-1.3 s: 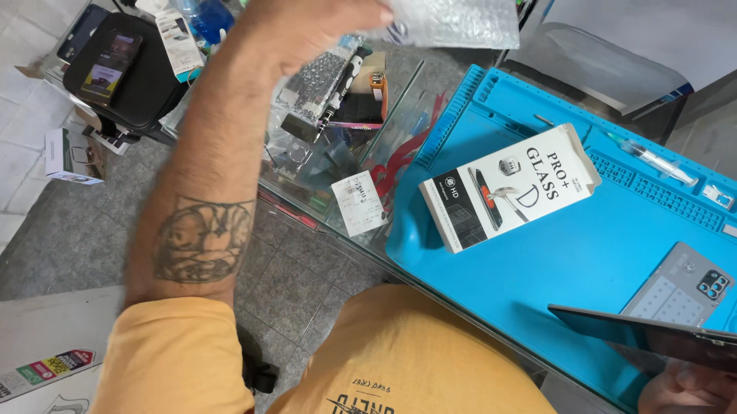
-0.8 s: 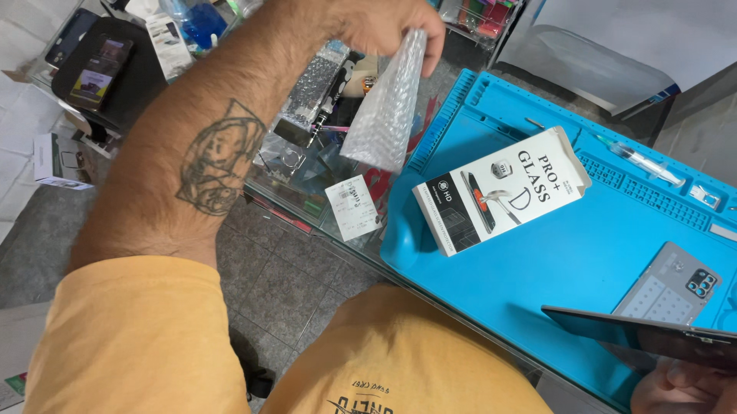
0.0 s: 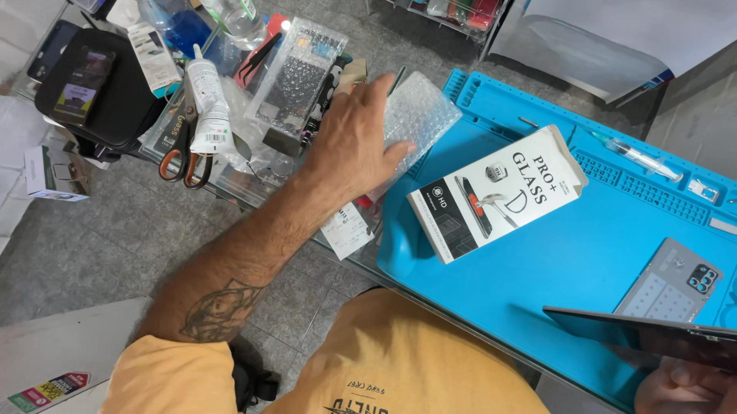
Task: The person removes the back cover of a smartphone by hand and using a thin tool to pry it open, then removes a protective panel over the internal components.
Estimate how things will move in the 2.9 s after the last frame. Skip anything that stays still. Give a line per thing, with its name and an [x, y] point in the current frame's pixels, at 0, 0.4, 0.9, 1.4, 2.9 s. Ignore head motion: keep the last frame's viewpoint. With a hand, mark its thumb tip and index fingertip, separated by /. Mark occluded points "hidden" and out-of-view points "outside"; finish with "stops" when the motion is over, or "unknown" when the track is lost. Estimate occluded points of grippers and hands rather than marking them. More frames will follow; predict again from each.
empty bubble wrap sleeve: [409, 124] [398, 99] [404, 100] [432, 125] [432, 125]
smartphone with dark screen: [647, 337] [650, 340] [663, 344] [633, 341] [637, 362]
left hand: [414, 149]/[387, 76] [390, 101]/[374, 68] [422, 128]/[402, 73] [658, 374]/[644, 291] [609, 353]/[613, 305]
right hand: [682, 381]/[732, 373] [702, 374]/[718, 361] [690, 359]/outside [669, 374]/[660, 355] outside/[683, 395]

